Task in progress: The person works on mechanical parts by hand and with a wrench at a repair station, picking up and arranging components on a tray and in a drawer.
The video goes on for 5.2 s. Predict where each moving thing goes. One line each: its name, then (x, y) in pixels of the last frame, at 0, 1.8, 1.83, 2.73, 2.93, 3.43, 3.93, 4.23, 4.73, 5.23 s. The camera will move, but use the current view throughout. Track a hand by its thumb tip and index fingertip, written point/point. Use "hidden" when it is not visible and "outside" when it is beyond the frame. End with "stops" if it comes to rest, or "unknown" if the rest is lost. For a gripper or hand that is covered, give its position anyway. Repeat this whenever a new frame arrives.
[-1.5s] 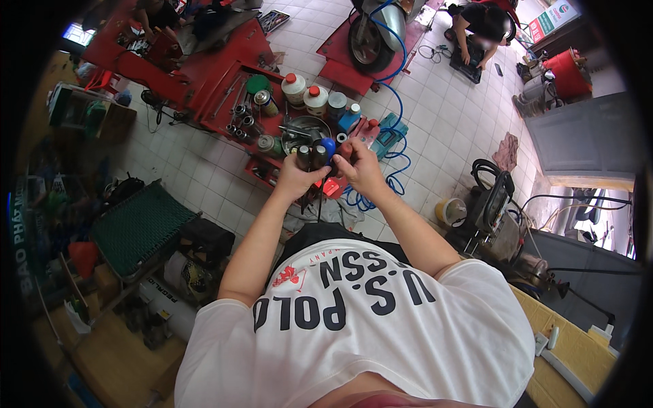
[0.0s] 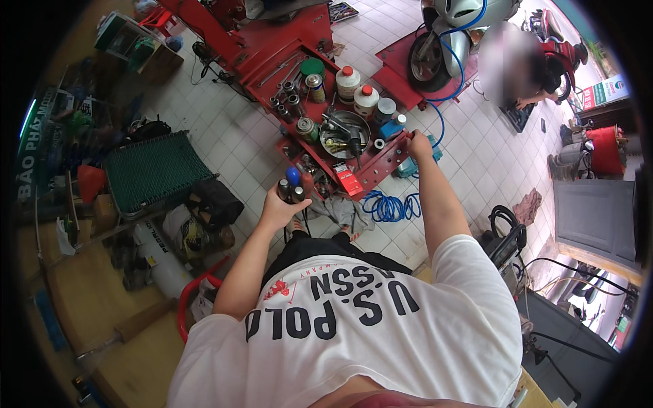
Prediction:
bunch of screwdrivers with blue and black handles: (292, 188) (286, 222) (290, 223) (301, 198) (302, 195) (302, 195) (302, 195) (302, 195) hidden hidden
red-handled screwdriver: (406, 145) (304, 232) (303, 232) hidden hidden (326, 204) (326, 204) (326, 204) hidden hidden
left hand: (309, 203)/(297, 186) (286, 233)/(289, 222) (287, 234)/(291, 224) (311, 210)/(317, 199) (300, 210)/(302, 204) (268, 232)/(270, 229) (202, 199)/(202, 197) (196, 209)/(196, 208) (248, 153)/(251, 151) (267, 79)/(270, 86)
right hand: (406, 141)/(412, 136) (302, 224)/(301, 223) (303, 225)/(301, 225) (335, 217)/(330, 222) (331, 218)/(326, 222) (311, 256)/(317, 262) (270, 217)/(277, 216) (293, 234)/(297, 234) (307, 230)/(310, 232) (275, 156)/(278, 159)

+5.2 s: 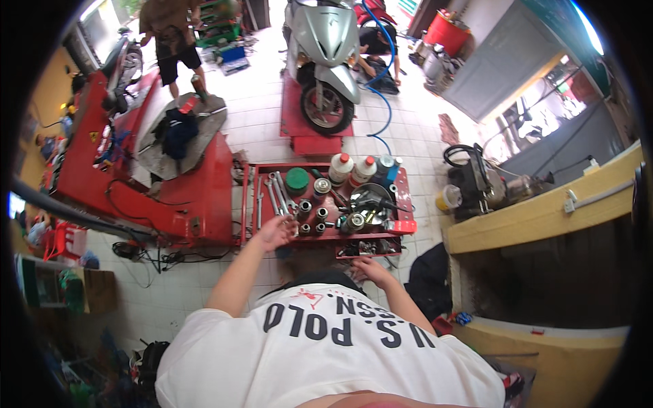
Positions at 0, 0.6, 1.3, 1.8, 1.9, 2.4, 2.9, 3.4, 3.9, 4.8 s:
slim silver wrench: (272, 198) (272, 198) (272, 198) (282, 215) (284, 216) (280, 217) (272, 195) (260, 216) (249, 223) (247, 237)
left hand: (286, 216)/(294, 220) (262, 198)/(265, 203) (280, 208)/(272, 199) (275, 195)/(272, 186) (275, 194)/(272, 186) (273, 190)/(270, 186) (276, 202)/(271, 203) (272, 211)/(268, 216) (260, 219)/(253, 223) (248, 226)/(250, 225)
right hand: (357, 263)/(354, 264) (359, 246)/(352, 248) (350, 265)/(346, 267) (282, 209)/(286, 209) (285, 205)/(290, 205) (289, 202)/(292, 203) (289, 202)/(292, 205) (274, 222)/(283, 222) (264, 227)/(272, 232) (287, 208)/(292, 205)

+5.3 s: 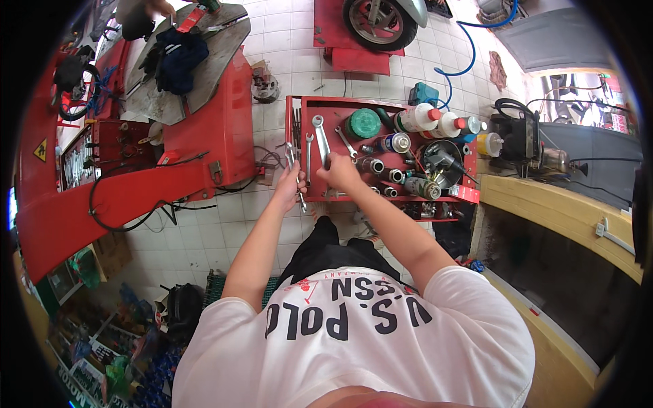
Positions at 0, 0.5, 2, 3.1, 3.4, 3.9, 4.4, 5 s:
slim silver wrench: (298, 184) hidden (282, 181) hidden hidden hidden hidden hidden
large silver combination wrench: (323, 144) (303, 163) (285, 196) (303, 208) (304, 211) stops
medium silver combination wrench: (332, 138) (332, 138) (312, 153) (305, 214) (305, 217) stops
medium steel socket: (394, 175) (394, 175) (394, 175) hidden hidden hidden (393, 173) (399, 163)
left hand: (296, 161)/(304, 165) (308, 161)/(310, 166) (290, 175)/(290, 184) (304, 185)/(305, 192) (305, 186)/(306, 193) stops
right hand: (320, 170)/(330, 163) (305, 193)/(311, 177) (309, 171)/(317, 169) (370, 173)/(376, 155) (372, 170)/(380, 155) (378, 167)/(387, 155) (384, 177)/(399, 165) (390, 170)/(403, 161)

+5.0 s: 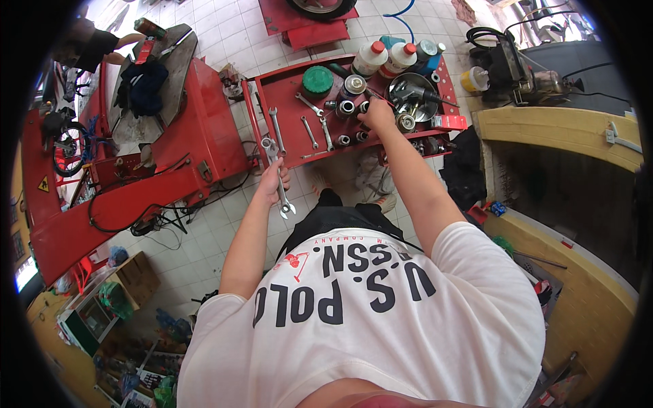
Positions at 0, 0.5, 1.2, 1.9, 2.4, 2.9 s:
small steel socket: (361, 136) (361, 136) (361, 131) (371, 119) (376, 124) (376, 124)
right hand: (360, 117)/(372, 105) (358, 127)/(377, 117) (359, 139)/(367, 128) (365, 132)/(375, 120) (337, 147)/(344, 135) (348, 138)/(353, 132)

